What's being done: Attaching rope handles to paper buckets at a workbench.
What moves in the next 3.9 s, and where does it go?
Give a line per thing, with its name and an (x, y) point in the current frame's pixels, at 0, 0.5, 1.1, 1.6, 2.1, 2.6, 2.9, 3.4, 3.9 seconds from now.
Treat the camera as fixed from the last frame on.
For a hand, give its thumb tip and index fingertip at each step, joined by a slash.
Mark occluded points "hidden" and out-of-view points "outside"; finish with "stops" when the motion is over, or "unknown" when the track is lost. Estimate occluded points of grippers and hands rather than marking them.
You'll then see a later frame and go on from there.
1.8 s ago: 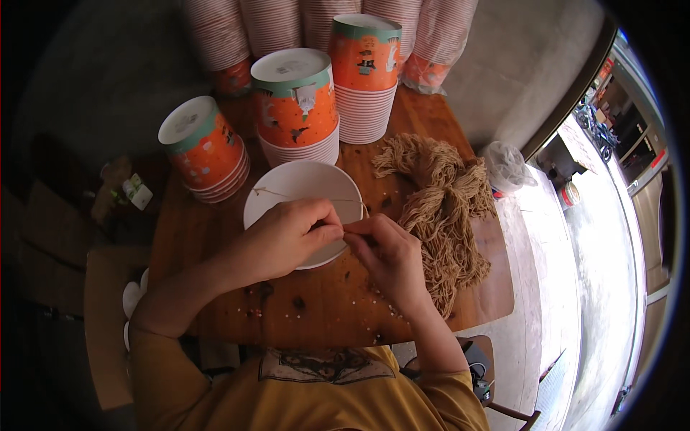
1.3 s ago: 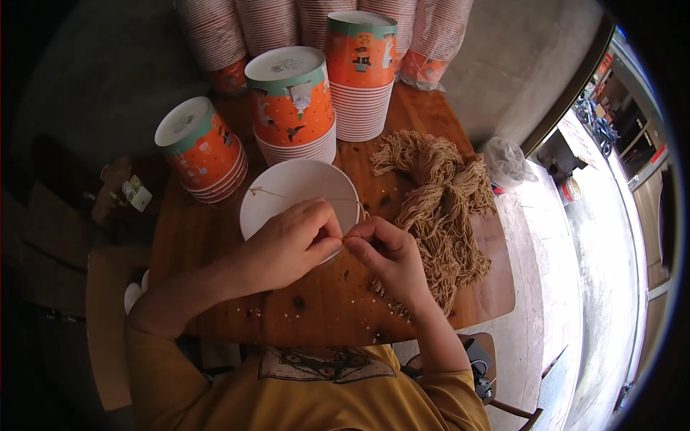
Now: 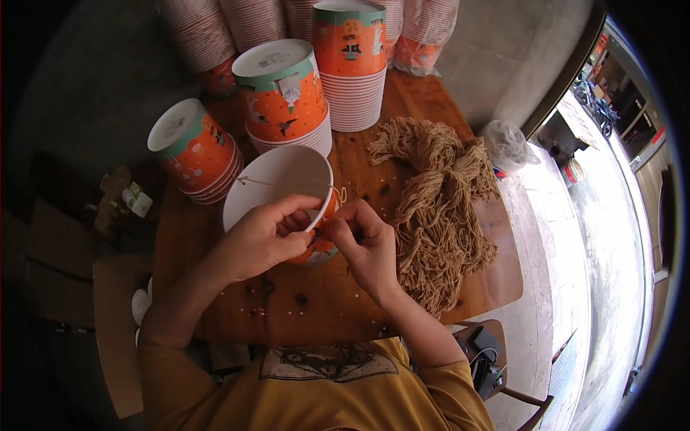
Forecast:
orange paper bucket with green band: (282, 199) (284, 200) (280, 218) (318, 214) stops
piece of tan twine: (341, 196) (342, 197) (338, 204) (321, 213) (332, 202) (360, 213) (353, 211) (357, 209) (373, 213)
left hand: (309, 237)/(325, 207) (311, 238)/(327, 213) (329, 224)/(329, 225) (303, 210)/(300, 213) (332, 212)/(340, 205) (357, 217)/(360, 218) (365, 231)/(364, 235) (370, 235)/(369, 236) (372, 224)/(372, 230)
right hand: (334, 220)/(334, 225) (331, 221)/(336, 225) (340, 224)/(345, 222) (366, 209)/(358, 205) (342, 218)/(346, 213) (375, 221)/(366, 201) (358, 209)/(347, 198) (376, 199)/(358, 192) (393, 226)/(395, 214)

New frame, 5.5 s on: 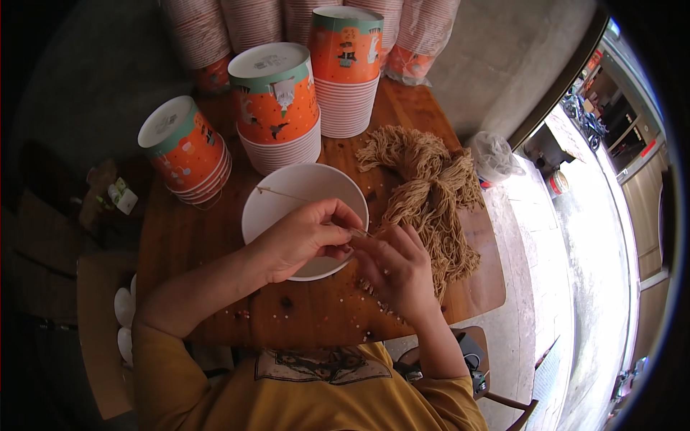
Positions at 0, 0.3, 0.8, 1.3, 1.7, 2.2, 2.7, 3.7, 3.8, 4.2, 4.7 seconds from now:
piece of tan twine: (357, 232) (356, 233) (360, 234) (362, 236) (362, 234) (361, 234) (359, 239) (364, 244) (365, 244) (370, 243) (369, 248)
left hand: (351, 233)/(357, 227) (351, 242)/(359, 228) (358, 244)/(364, 224) (348, 249)/(364, 225) (355, 249)/(368, 227) (356, 248)/(370, 223) (369, 261)/(366, 238) (363, 244)/(363, 242) (366, 255)/(369, 253) (367, 259)/(362, 250) (360, 249)/(363, 242)
right hand: (365, 254)/(362, 238) (366, 243)/(372, 236) (372, 238)/(371, 235) (372, 237)/(375, 233) (367, 239)/(369, 234) (365, 242)/(365, 239) (367, 243)/(367, 240) (371, 250)/(375, 244) (371, 249)/(374, 243) (374, 250)/(376, 244) (370, 259)/(377, 251)

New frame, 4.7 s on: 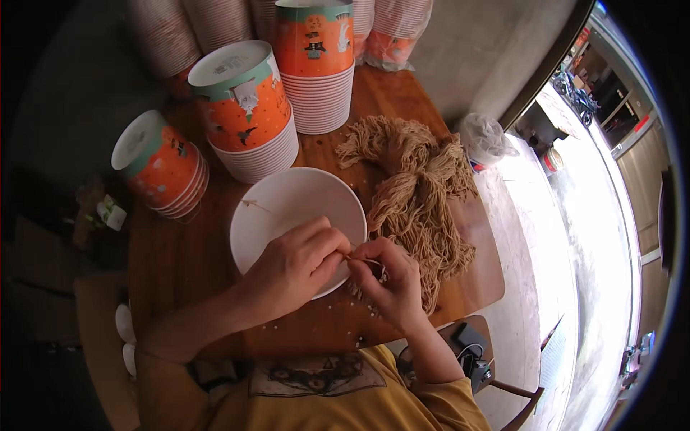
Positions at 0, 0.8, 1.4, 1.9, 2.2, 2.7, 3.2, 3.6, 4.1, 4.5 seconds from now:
left hand: (338, 259)/(340, 251) (338, 264)/(338, 256) (344, 260)/(340, 223) (346, 255)/(337, 224) (349, 255)/(339, 227) (345, 255)/(338, 228) (344, 252)/(336, 228) (348, 253)/(340, 231) (347, 253)/(341, 231) (350, 256)/(347, 230)
right hand: (350, 267)/(357, 258) (351, 275)/(354, 267) (361, 257)/(360, 253) (369, 268)/(362, 252) (363, 260)/(362, 246) (372, 252)/(361, 258) (365, 253)/(362, 250) stops

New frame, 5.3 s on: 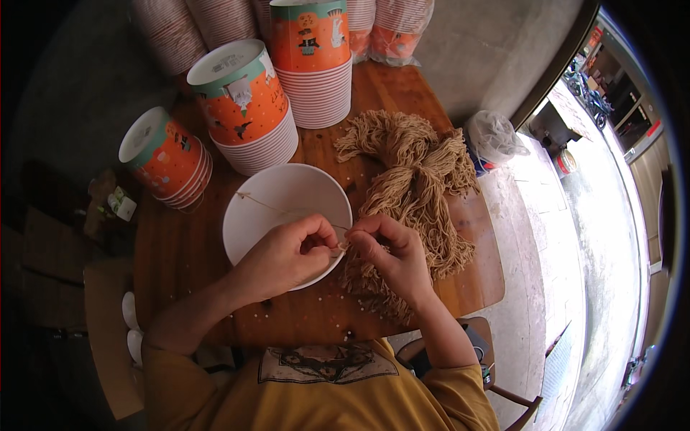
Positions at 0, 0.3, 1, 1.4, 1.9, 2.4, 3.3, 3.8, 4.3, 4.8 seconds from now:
orange paper bucket with green band: (287, 223) (287, 223) (287, 223) (287, 223) (287, 223) (287, 223) (287, 223) (281, 219) (270, 211) (268, 211)
piece of tan twine: (339, 234) (342, 236) (346, 242) (347, 243) (349, 246) (347, 245) (331, 248) (286, 227) (290, 201) (285, 200)
left hand: (329, 254)/(331, 248) (338, 255)/(335, 252) (334, 248)/(330, 242) (334, 243)/(332, 238) (337, 247)/(335, 243) (332, 247)/(336, 239) (312, 276)/(305, 260) (259, 269)/(261, 264) (280, 255)/(267, 259) (278, 271)/(272, 262)
right hand: (355, 238)/(353, 235) (355, 241)/(353, 238) (359, 248)/(356, 244) (362, 251)/(361, 248) (366, 248)/(362, 239) (359, 258)/(368, 249) (369, 271)/(366, 255) (294, 224)/(291, 218) (299, 186)/(303, 183) (291, 191)/(299, 187)

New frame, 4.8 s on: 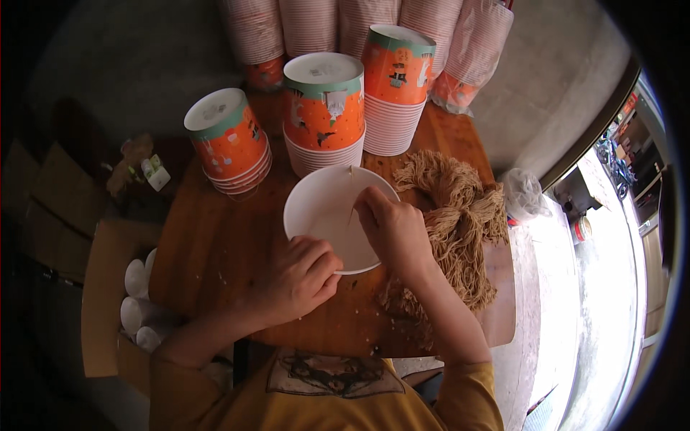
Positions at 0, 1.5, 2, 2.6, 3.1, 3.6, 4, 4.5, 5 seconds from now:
orange paper bucket with green band: (340, 219) (222, 125) stops
orange paper bucket with green band: (323, 103) (323, 103) (322, 77) (384, 130) (320, 213) stops
piece of tan twine: hidden hidden hidden hidden hidden hidden hidden (455, 230) (439, 257)
left hand: (331, 276)/(333, 266) (266, 168)/(263, 148) (317, 157)/(286, 122) (340, 182)/(338, 167) (338, 262)/(344, 252) (365, 275)/(382, 257) (375, 285)/(392, 275) (384, 283)/(398, 274) (432, 274)/(438, 261)
right hand: (362, 206)/(369, 205) (325, 111)/(333, 78) (344, 68)/(353, 51) (436, 193)/(438, 182) (430, 239)/(431, 232) (438, 224)/(438, 221) (444, 228)/(444, 225) (459, 230)/(462, 226) (448, 257)/(453, 252)

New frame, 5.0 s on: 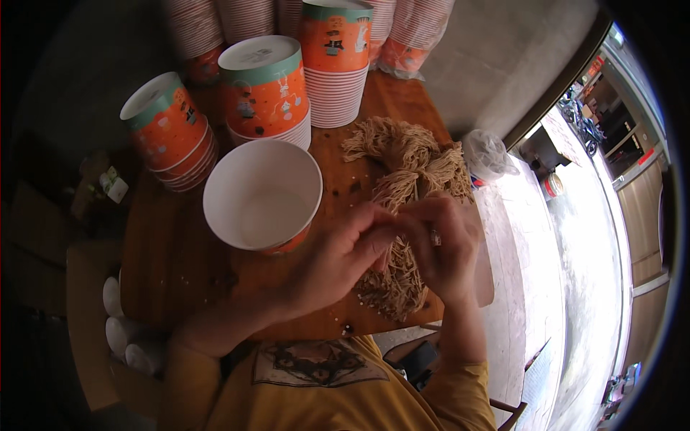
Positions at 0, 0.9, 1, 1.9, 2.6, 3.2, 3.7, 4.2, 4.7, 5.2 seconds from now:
piece of tan twine: (395, 221) (307, 265) (304, 263) (314, 265) (305, 264) (322, 236) (372, 242) (375, 243) (349, 234) (307, 211)
left hand: (390, 240)/(395, 226) (294, 262)/(295, 252) (290, 259)/(291, 250) (304, 268)/(303, 267) (297, 270)/(299, 261) (279, 233)/(287, 217) (282, 229)/(290, 210) (290, 235)/(304, 221) (295, 227)/(295, 223) (301, 206)/(306, 195)
right hand: (405, 220)/(410, 214) (314, 273)/(317, 259) (314, 271)/(318, 260) (318, 267)/(318, 263) (312, 268)/(310, 267) (319, 238)/(327, 237) (304, 226)/(318, 223) (310, 230)/(323, 225) (307, 240)/(314, 229) (313, 218)/(314, 213)

